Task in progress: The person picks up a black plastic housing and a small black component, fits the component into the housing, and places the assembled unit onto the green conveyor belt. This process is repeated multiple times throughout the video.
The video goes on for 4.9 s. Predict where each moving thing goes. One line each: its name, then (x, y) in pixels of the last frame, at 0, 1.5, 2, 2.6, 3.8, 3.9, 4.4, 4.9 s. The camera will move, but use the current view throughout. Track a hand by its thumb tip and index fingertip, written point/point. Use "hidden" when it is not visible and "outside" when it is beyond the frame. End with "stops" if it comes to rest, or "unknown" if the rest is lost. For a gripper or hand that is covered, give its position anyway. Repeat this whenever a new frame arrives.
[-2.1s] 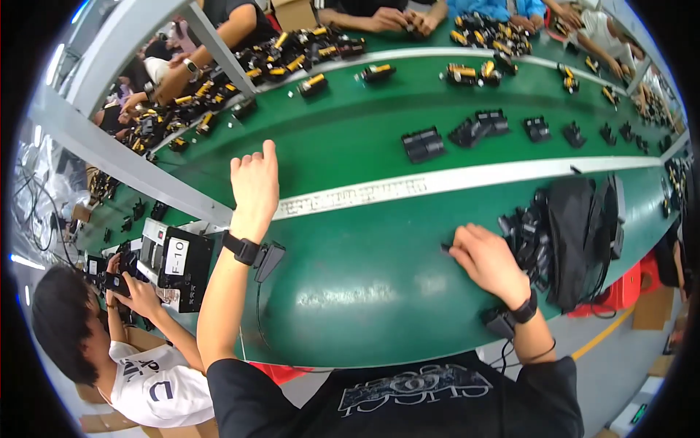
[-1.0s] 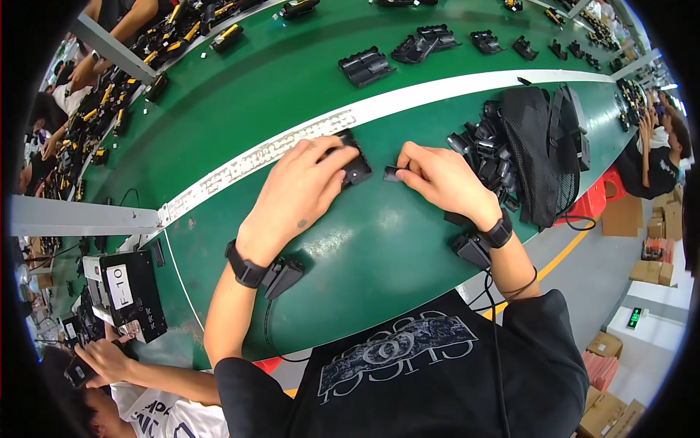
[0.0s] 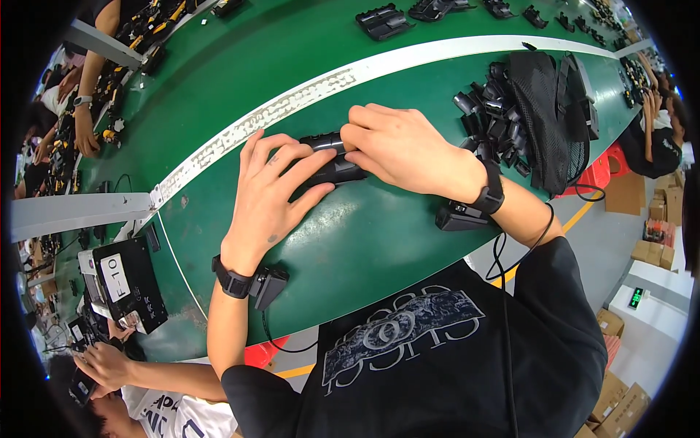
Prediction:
black plastic housing: (330, 159) (268, 49) stops
black plastic housing: hidden (114, 173) hidden hidden (322, 171) (326, 176) (335, 171) (331, 169)
small black component: hidden hidden (372, 193) hidden (406, 174) (412, 167) hidden hidden
left hand: (324, 187)/(327, 152) (145, 145)/(134, 144) (126, 147)/(111, 158) (127, 147)/(110, 156) (298, 218)/(304, 192) (314, 238)/(318, 206) (344, 203)/(339, 164) (346, 198)/(341, 163)
right hand: (351, 156)/(360, 146) (398, 159)/(394, 150) (365, 236)/(366, 225) (361, 237)/(359, 229) (412, 174)/(420, 162) (417, 168)/(428, 157) (371, 167)/(375, 158) (361, 167)/(366, 158)

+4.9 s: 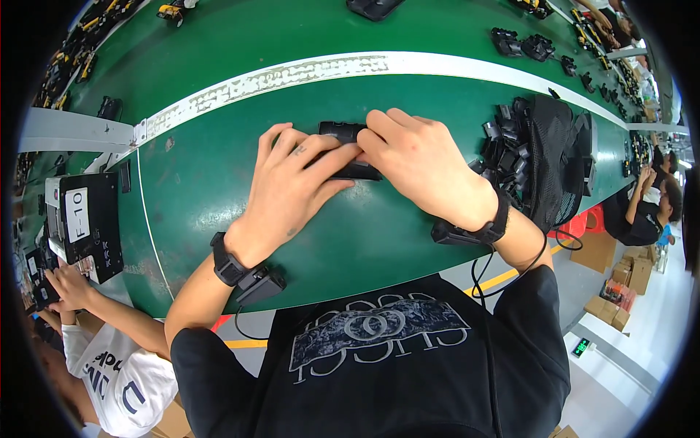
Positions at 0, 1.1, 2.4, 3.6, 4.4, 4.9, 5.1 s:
black plastic housing: (348, 150) (349, 148) (397, 3) stops
black plastic housing: hidden hidden hidden (341, 143) (329, 155) (336, 152) (328, 134)
left hand: (343, 183)/(351, 146) (340, 177)/(347, 149) (121, 95)/(119, 88) (311, 188)/(330, 146) (328, 187)/(333, 147) (335, 180)/(343, 149) (319, 159)/(326, 127)
right hand: (368, 156)/(377, 149) (366, 153)/(361, 144) (427, 151)/(419, 140) (417, 156)/(426, 146) (347, 158)/(359, 146) (354, 151)/(362, 141) (385, 150)/(389, 129)

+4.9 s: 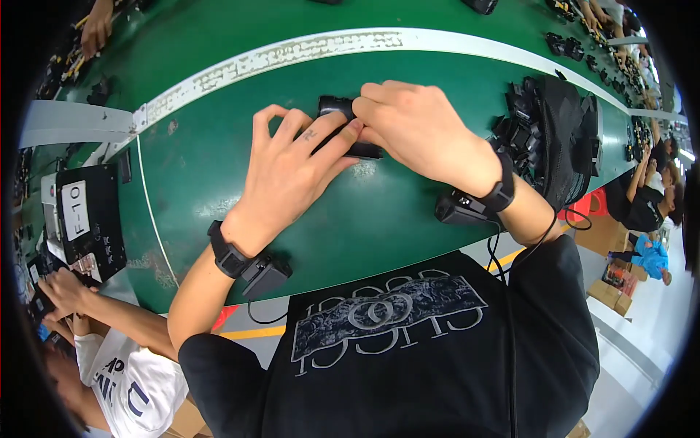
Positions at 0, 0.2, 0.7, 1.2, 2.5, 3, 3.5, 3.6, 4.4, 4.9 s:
black plastic housing: (350, 128) (343, 110) outside stops
black plastic housing: (98, 92) (98, 92) (98, 92) (114, 51) (358, 104) (352, 104) (346, 97) (351, 105) (365, 93) (367, 91)
left hand: (346, 160)/(354, 128) (329, 139)/(335, 105) (175, 29)/(168, 6) (135, 61)/(134, 55) (341, 143)/(350, 102) (339, 143)/(351, 105) (342, 141)/(348, 108) (347, 143)/(354, 109) (367, 120)/(378, 83) (365, 125)/(381, 87)
right hand: (365, 129)/(373, 120) (399, 127)/(402, 105) (505, 124)/(511, 109) (495, 120)/(500, 111) (362, 109)/(369, 101) (362, 111)/(372, 106) (359, 112)/(368, 104) (365, 118)/(375, 109) (390, 108)/(397, 101) (402, 96)/(406, 91)

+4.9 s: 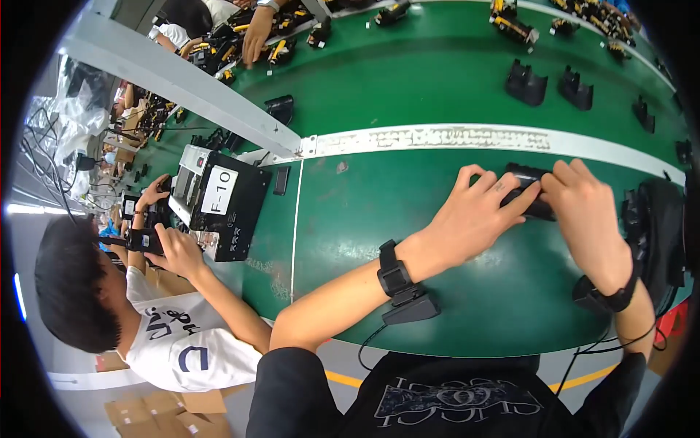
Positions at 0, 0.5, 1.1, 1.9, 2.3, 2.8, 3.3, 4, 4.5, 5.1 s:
black plastic housing: (528, 192) (545, 204) (551, 203) (539, 207) (539, 200) (567, 204) (564, 185) (521, 87) stops
black plastic housing: (279, 109) (279, 109) (279, 109) (279, 109) (279, 109) (279, 109) (279, 109) (279, 109) (317, 106) (411, 161)
left hand: (513, 220)/(534, 188) (516, 222)/(536, 191) (523, 227)/(536, 196) (514, 236)/(527, 207) (516, 232)/(537, 207) (527, 231)/(541, 212) (539, 217)/(551, 194) (410, 109)/(404, 86) (352, 116)/(352, 102) (459, 192)/(463, 176)
right hand: (548, 199)/(553, 196) (561, 202)/(568, 197) (561, 205)/(567, 199) (546, 211)/(547, 201) (552, 206)/(548, 195) (566, 212)/(571, 208) (566, 203)/(573, 196) (583, 157)/(588, 146) (616, 241)/(626, 228) (585, 216)/(598, 213)

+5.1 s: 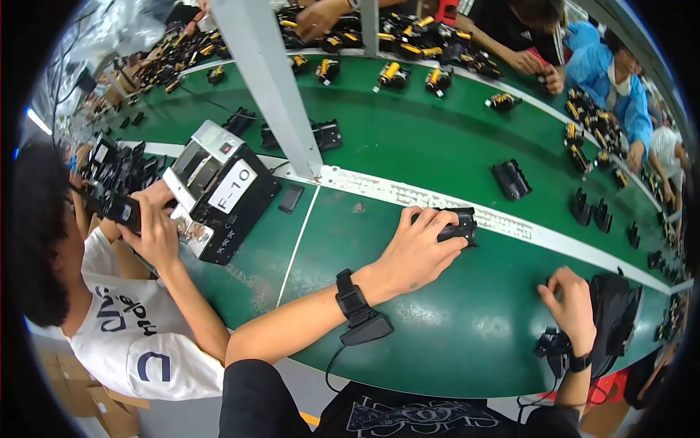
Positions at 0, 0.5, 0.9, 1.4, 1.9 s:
black plastic housing: (454, 226) (487, 243) (482, 244) (491, 248) (543, 204)
left hand: (452, 252)/(460, 241) (457, 257)/(462, 230) (455, 260)/(464, 234) (456, 250)/(464, 230) (349, 145)/(347, 128)
right hand: (546, 291)/(559, 291) (495, 252)/(499, 241) (475, 238)/(483, 233) (470, 230)/(474, 225) (537, 210)/(543, 193)

